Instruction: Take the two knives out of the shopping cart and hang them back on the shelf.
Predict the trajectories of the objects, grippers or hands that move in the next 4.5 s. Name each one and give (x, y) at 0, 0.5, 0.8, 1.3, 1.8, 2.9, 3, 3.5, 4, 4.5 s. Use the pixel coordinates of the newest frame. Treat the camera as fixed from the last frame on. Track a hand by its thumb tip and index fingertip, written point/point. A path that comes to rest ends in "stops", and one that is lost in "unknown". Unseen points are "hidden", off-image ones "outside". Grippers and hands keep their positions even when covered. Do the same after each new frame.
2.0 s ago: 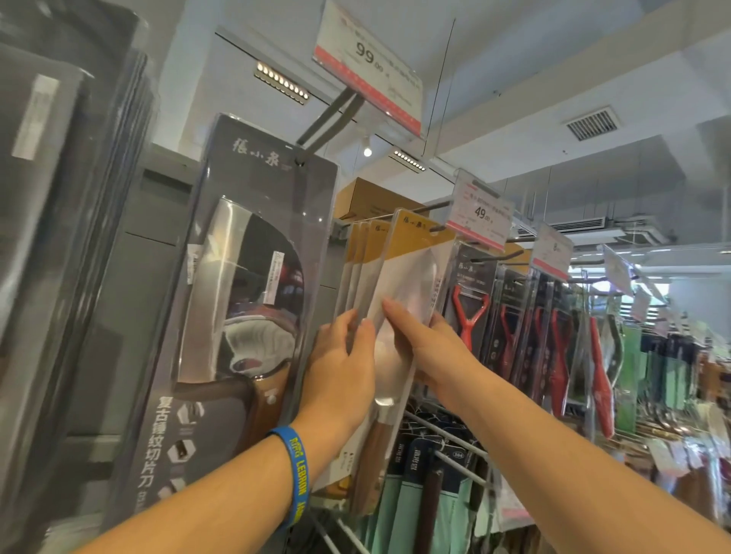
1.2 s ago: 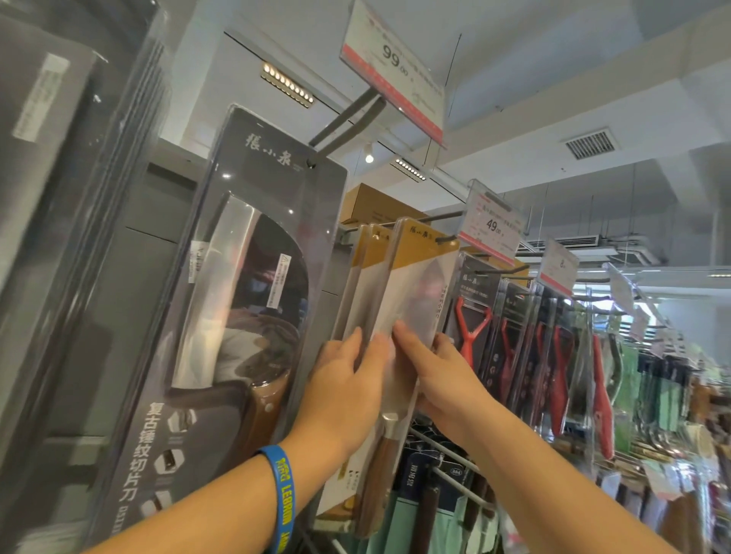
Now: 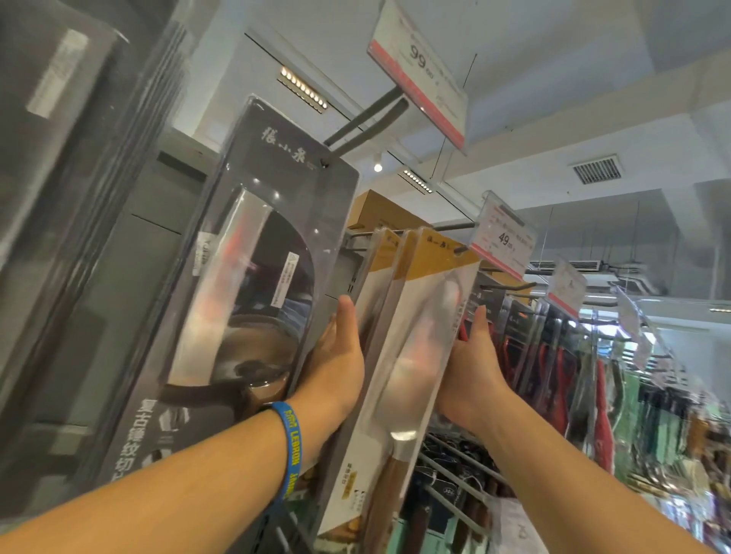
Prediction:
chef's knife in yellow and white pack: (409, 394) (412, 400) (407, 397) (409, 384) (411, 401) (413, 381) (414, 383) (420, 374) hidden hidden
left hand: (347, 296)/(348, 300) (361, 303)/(353, 299) (357, 294)/(351, 294) (335, 284)/(336, 296) (444, 356)/(367, 288) (356, 347)/(344, 318) (351, 356)/(345, 323) (331, 413)/(336, 378) unknown
right hand: (481, 306)/(409, 325) (474, 303)/(409, 317) (459, 296)/(396, 319) (428, 294)/(380, 314) (485, 312)/(411, 321) (365, 358)/(467, 307) (366, 363)/(468, 314) (353, 393)/(351, 393) unknown

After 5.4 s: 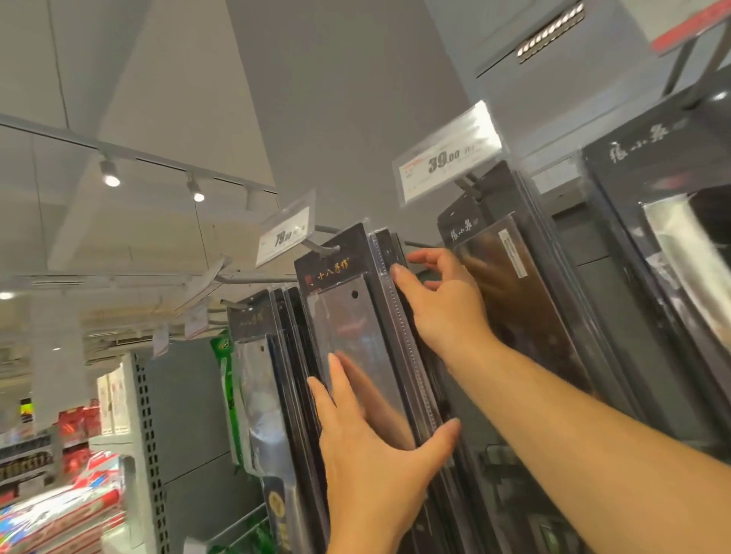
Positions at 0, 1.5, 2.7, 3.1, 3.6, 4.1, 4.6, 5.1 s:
cleaver in black pack with gold lettering: (375, 394) (375, 414) (366, 419) (353, 419) (340, 431) (340, 427) (329, 423) (355, 413)
left hand: (465, 427)/(309, 357) (452, 437)/(319, 358) (371, 501)/(327, 452) (373, 453)/(339, 414) (353, 409)/(320, 355) (360, 394)/(307, 333) (362, 428)/(315, 361) (385, 479)/(350, 416)
right hand: (393, 267)/(403, 264) (429, 279)/(404, 290) (436, 456)/(453, 450) (405, 442)/(404, 448) (390, 251)/(374, 281) (362, 224)/(356, 246) (360, 289)/(388, 259) (381, 429)/(452, 374)

